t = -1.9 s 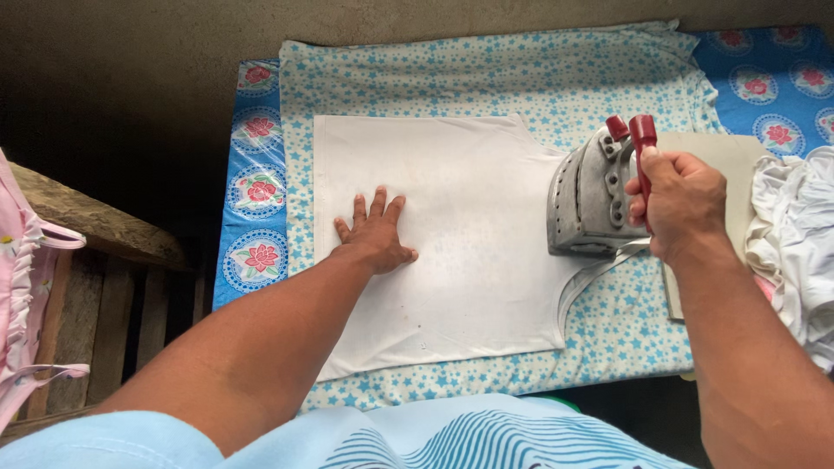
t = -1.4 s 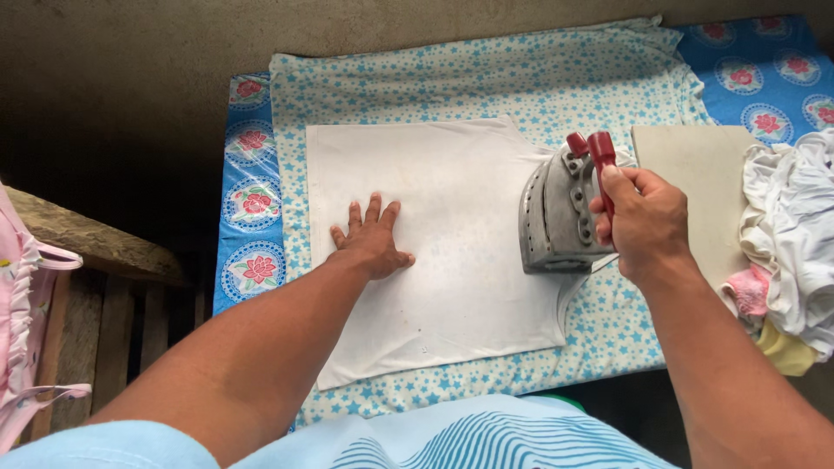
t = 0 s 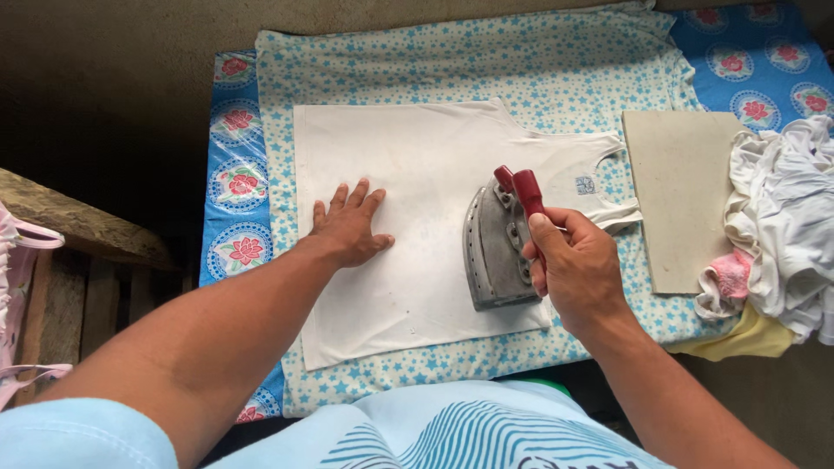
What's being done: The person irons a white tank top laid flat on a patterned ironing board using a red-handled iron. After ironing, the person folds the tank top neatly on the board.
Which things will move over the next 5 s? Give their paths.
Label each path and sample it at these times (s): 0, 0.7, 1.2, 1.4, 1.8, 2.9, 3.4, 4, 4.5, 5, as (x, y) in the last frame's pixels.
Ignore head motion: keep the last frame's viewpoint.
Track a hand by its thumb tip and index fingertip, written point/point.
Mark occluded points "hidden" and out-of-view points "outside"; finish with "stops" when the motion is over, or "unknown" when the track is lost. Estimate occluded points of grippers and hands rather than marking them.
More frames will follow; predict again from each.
red-handled metal iron: (503, 241) (465, 243) (436, 203) (427, 226) (410, 208) (392, 242) (367, 222) (359, 231) (381, 266) (368, 254)
left hand: (390, 239)/(380, 191) (355, 228)/(337, 183) (361, 240)/(343, 191) (361, 245)/(345, 193) (360, 245)/(344, 194) (351, 261)/(339, 222) (347, 261)/(339, 221) (347, 276)/(337, 218) (351, 289)/(344, 223) (348, 313)/(342, 226)
right hand: (537, 216)/(525, 215) (493, 216)/(482, 215) (457, 165)/(449, 172) (451, 193)/(443, 198) (424, 168)/(419, 176) (409, 212)/(404, 210) (377, 186)/(373, 188) (369, 194)/(366, 196) (396, 234)/(389, 233) (382, 222)/(376, 223)

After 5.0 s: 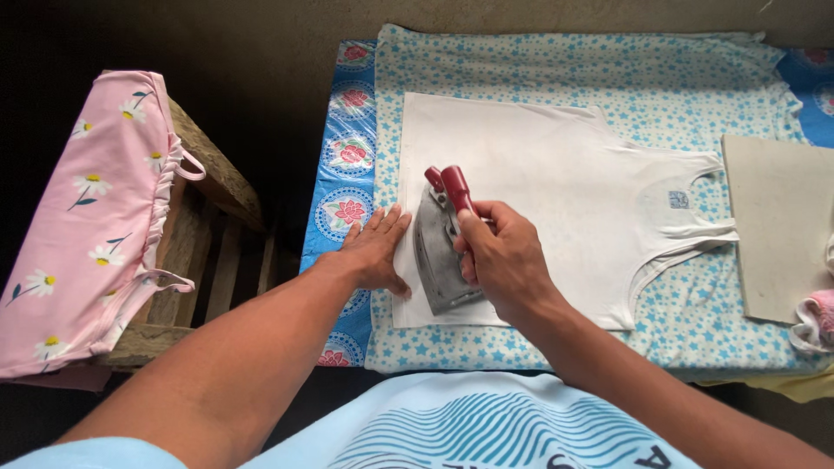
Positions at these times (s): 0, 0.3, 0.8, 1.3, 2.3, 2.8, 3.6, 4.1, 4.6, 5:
red-handled metal iron: (444, 244) (448, 250) (473, 266) (506, 251) (539, 257) (569, 259) (573, 253) (573, 234) (595, 224) (594, 249)
left hand: (407, 300)/(409, 213) (416, 275)/(408, 209) (413, 272)/(414, 208) (424, 268)/(433, 217) (454, 289)/(441, 211) (453, 291)/(443, 212) (455, 283)/(442, 212) (457, 283)/(444, 212) (464, 285)/(450, 213) (464, 285)/(451, 213)
right hand: (464, 213)/(454, 213) (464, 222)/(453, 220) (494, 244)/(482, 237) (532, 227)/(519, 222) (577, 238)/(564, 230) (613, 241)/(598, 235) (618, 233)/(603, 226) (618, 208)/(602, 207) (643, 196)/(626, 196) (646, 229)/(630, 223)

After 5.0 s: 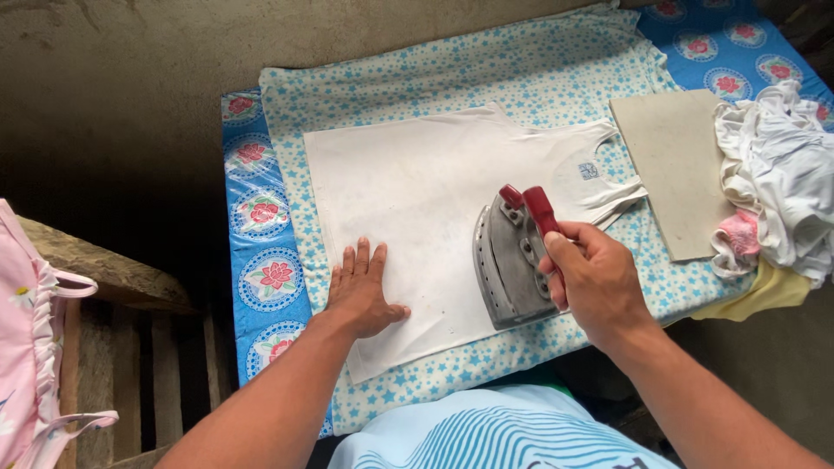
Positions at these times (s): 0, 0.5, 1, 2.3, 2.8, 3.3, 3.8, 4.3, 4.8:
red-handled metal iron: (513, 258) (513, 235) (528, 247) (558, 257) (562, 246) (583, 229) (602, 245) (606, 242) (634, 249)
left hand: (408, 312)/(382, 244) (409, 312)/(383, 244) (409, 313)/(384, 244) (404, 318)/(379, 250) (402, 318)/(379, 249) (399, 319)/(376, 250) (403, 317)/(378, 249) (453, 300)/(431, 250) (542, 287)/(533, 259)
right hand: (551, 233)/(539, 228) (550, 205)/(537, 205) (568, 220)/(553, 221) (603, 232)/(588, 232) (607, 218)/(593, 221) (633, 200)/(622, 209) (657, 217)/(645, 223) (656, 216)/(642, 218) (684, 227)/(662, 224)

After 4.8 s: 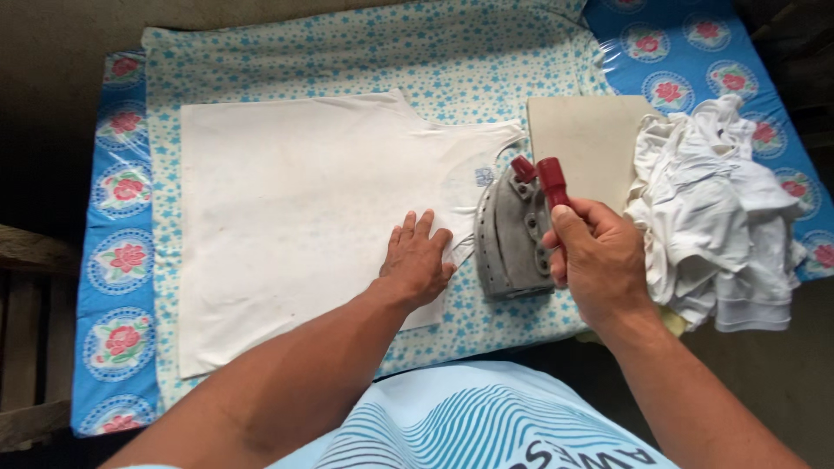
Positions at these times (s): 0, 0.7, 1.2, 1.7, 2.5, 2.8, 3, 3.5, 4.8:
red-handled metal iron: (517, 231) (508, 214) (496, 198) (515, 186) (510, 167) (513, 159) (512, 164) (509, 137) (582, 143)
left hand: (451, 267)/(447, 239) (454, 254)/(465, 241) (450, 266)/(457, 234) (450, 267)/(460, 230) (459, 276)/(441, 221) (459, 280)/(439, 220) (458, 284)/(439, 221) (452, 288)/(440, 222) (462, 265)/(452, 215)
right hand: (560, 210)/(547, 206) (551, 186)/(534, 180) (523, 167)/(512, 166) (546, 151)/(537, 153) (540, 123)/(531, 128) (544, 116)/(535, 122) (544, 120)/(534, 126) (535, 88)/(530, 96) (631, 96)/(620, 104)

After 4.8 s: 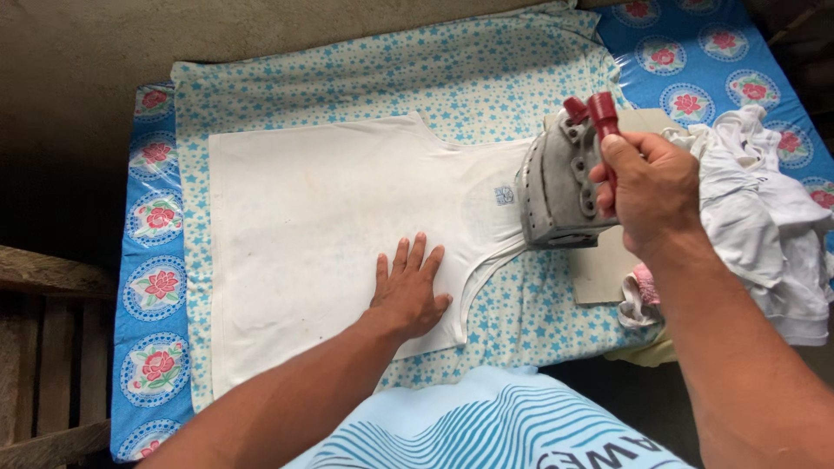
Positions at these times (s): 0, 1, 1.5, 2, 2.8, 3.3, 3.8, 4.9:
red-handled metal iron: (568, 177) (641, 192) (642, 181) (638, 173) (620, 159) (615, 153) (598, 153) (598, 153)
left hand: (447, 298)/(438, 246) (483, 239)/(472, 192) (486, 231)/(475, 184) (485, 231)/(475, 186) (485, 233)/(477, 186) (482, 234)/(479, 188) (484, 238)/(483, 192) (482, 204)/(485, 200)
right hand: (610, 140)/(600, 146) (692, 161)/(678, 168) (689, 151)/(673, 156) (676, 145)/(669, 145) (651, 133)/(646, 130) (638, 121)/(635, 120) (525, 219)/(526, 215) (508, 222)/(506, 217)

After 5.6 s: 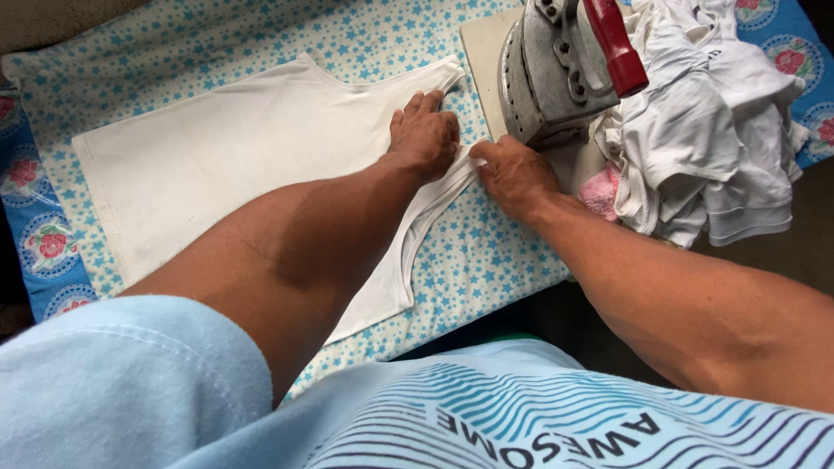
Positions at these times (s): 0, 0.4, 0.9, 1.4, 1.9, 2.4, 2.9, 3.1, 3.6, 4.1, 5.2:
white tank top: (261, 188) (261, 188) (261, 188) (261, 188) (261, 188) (261, 188) (261, 188) (261, 188) (261, 188) (261, 188) (245, 205)
left hand: (455, 146)/(457, 147) (455, 145)/(457, 143) (469, 152)/(462, 121) (474, 182)/(430, 129) (460, 188)/(442, 147) (470, 196)/(445, 153) (487, 180)/(485, 156) (489, 168)/(487, 141) (492, 152)/(485, 119) (486, 146)/(485, 123) (424, 291)/(412, 240)
right hand: (480, 169)/(473, 161) (481, 169)/(481, 169) (486, 173)/(486, 167) (492, 169)/(492, 139) (488, 214)/(497, 167) (497, 183)/(500, 150) (481, 95)/(483, 72) (470, 78)/(472, 53) (462, 69)/(453, 46) (464, 74)/(448, 63) (444, 200)/(432, 173)

